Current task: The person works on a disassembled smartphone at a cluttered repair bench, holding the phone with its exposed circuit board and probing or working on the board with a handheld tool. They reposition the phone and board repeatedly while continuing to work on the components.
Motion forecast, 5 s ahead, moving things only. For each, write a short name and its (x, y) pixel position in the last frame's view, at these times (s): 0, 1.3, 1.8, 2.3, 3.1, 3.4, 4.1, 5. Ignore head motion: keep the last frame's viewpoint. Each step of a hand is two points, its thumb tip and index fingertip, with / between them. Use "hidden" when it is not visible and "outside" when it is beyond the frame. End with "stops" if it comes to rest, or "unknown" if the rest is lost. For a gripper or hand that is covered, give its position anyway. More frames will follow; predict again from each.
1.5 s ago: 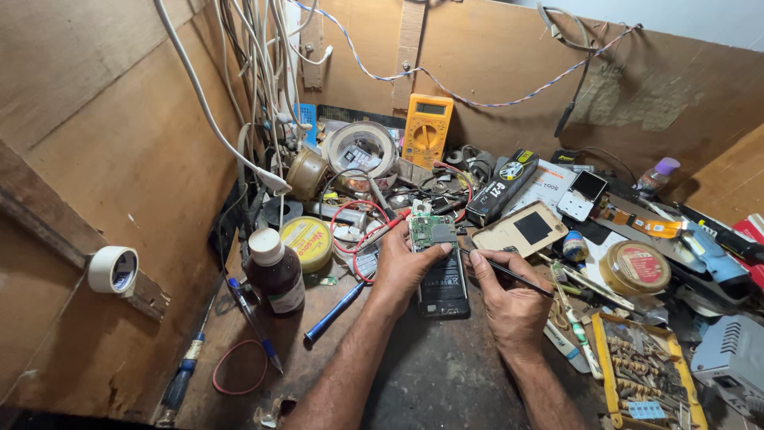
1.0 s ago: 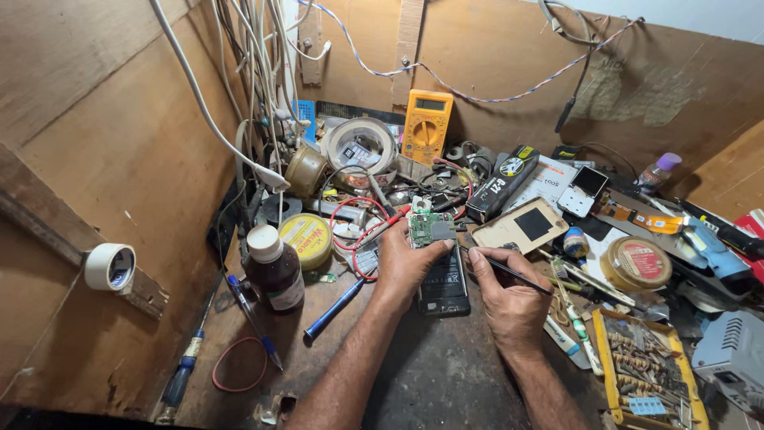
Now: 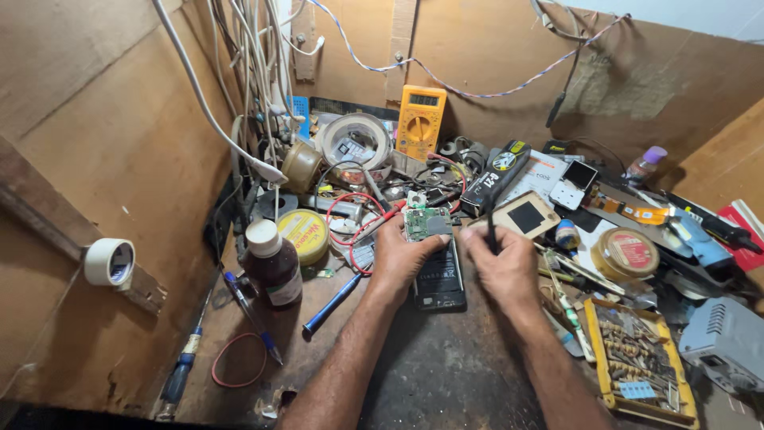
black tweezers: (491, 233) (481, 234) (483, 232) (479, 234) (480, 233) (518, 241) (530, 248) (521, 247)
left hand: (445, 239)/(437, 225) (438, 243)/(431, 224) (440, 241)/(433, 222) (439, 240)/(428, 222) (440, 238)/(432, 222) (440, 239)/(432, 221) (438, 229)/(433, 220) (433, 226)/(431, 221)
right hand: (469, 231)/(471, 241) (453, 239)/(451, 246) (454, 240)/(454, 246) (452, 238)/(451, 244) (455, 236)/(454, 242) (519, 225)/(496, 230) (506, 237)/(503, 233) (510, 236)/(497, 241)

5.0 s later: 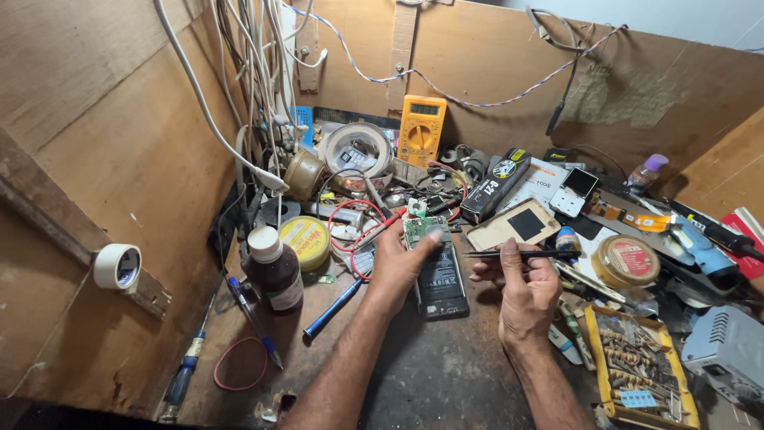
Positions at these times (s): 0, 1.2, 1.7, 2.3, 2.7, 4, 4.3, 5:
black tweezers: (523, 254) (460, 274) (460, 275) (511, 257) (492, 254) stops
left hand: (435, 233)/(433, 228) (425, 230)/(427, 223) (422, 229)/(429, 222) (424, 231)/(432, 219) (426, 229)/(432, 210) (443, 249)/(435, 218) stops
right hand: (512, 244)/(500, 249) (453, 277)/(447, 252) (448, 275)/(442, 248) (490, 256)/(489, 250) (462, 264)/(466, 257) stops

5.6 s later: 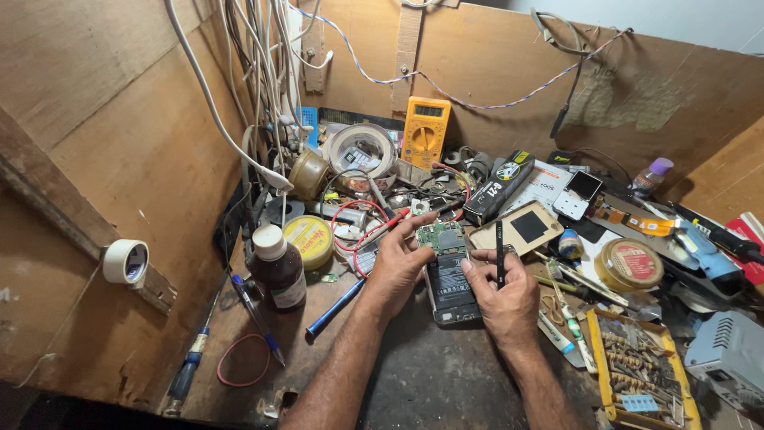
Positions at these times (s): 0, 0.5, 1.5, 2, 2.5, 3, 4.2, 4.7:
black tweezers: (500, 256) (500, 256) (545, 241) (528, 254) (515, 269) (516, 276) (510, 271) (509, 270)
right hand: (465, 264)/(474, 254) (465, 265)/(473, 255) (561, 227)/(522, 233) (500, 251)/(504, 246) (484, 256)/(487, 245) (484, 262)/(488, 254) stops

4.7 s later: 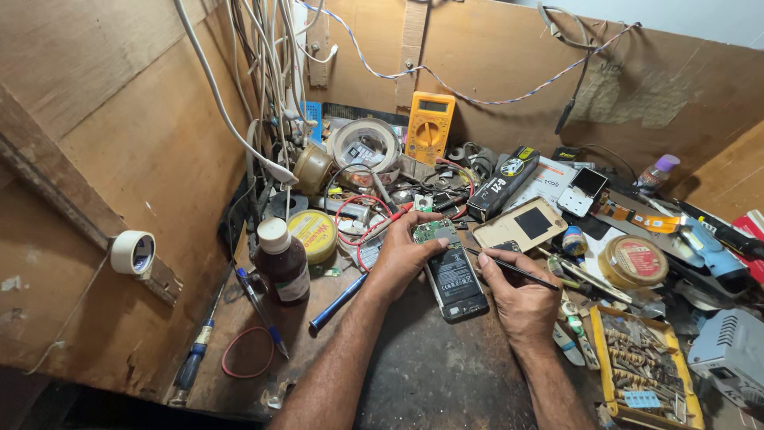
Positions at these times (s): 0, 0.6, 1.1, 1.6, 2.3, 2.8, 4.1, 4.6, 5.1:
black tweezers: (512, 268) (511, 268) (509, 270) (508, 272) (506, 273) (522, 272) (493, 235) stops
right hand: (484, 259)/(486, 250) (484, 260)/(484, 250) (482, 261)/(483, 252) (481, 262)/(483, 251) (479, 263)/(482, 251) (492, 257)/(495, 250) (467, 247)/(466, 253) stops

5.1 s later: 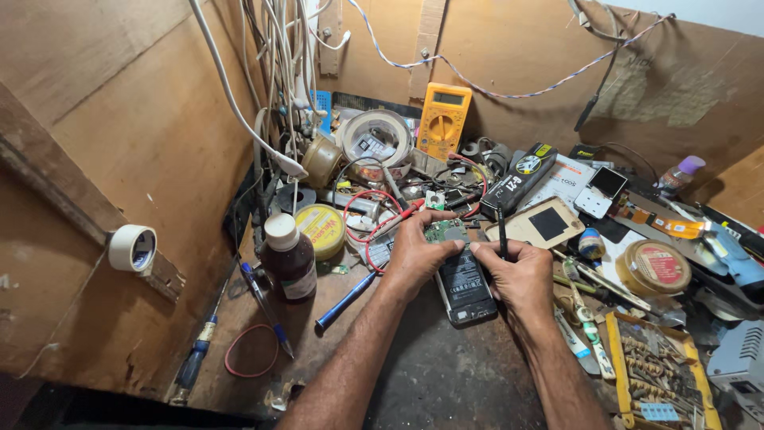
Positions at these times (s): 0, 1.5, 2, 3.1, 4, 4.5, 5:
black tweezers: (501, 233) (587, 264) (559, 276) (533, 283) stops
left hand: (460, 245)/(454, 217) (466, 240)/(459, 217) (468, 249)/(462, 213) (466, 252)/(462, 215) (467, 251)/(461, 215) (468, 251)/(462, 215) (472, 255)/(461, 216)
right hand: (476, 244)/(475, 249) (592, 244)/(568, 248) (530, 259)/(534, 256) (502, 268)/(503, 260) (502, 267)/(502, 260) (500, 269)/(500, 260) (496, 271)/(499, 261)

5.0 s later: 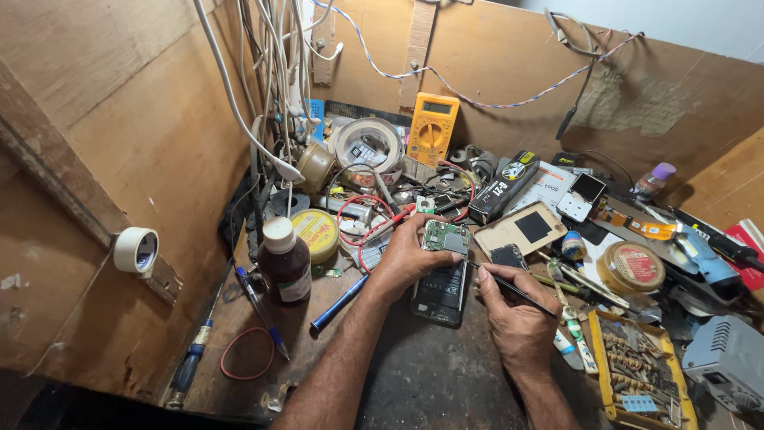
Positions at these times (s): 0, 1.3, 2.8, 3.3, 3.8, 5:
black tweezers: (513, 289) (510, 292) (502, 252) (494, 252) (492, 252) (514, 257)
right hand: (483, 275)/(485, 266) (482, 277)/(484, 267) (480, 258)/(477, 263) (470, 261)/(466, 263) (469, 260)/(463, 260) (493, 252)/(481, 260)

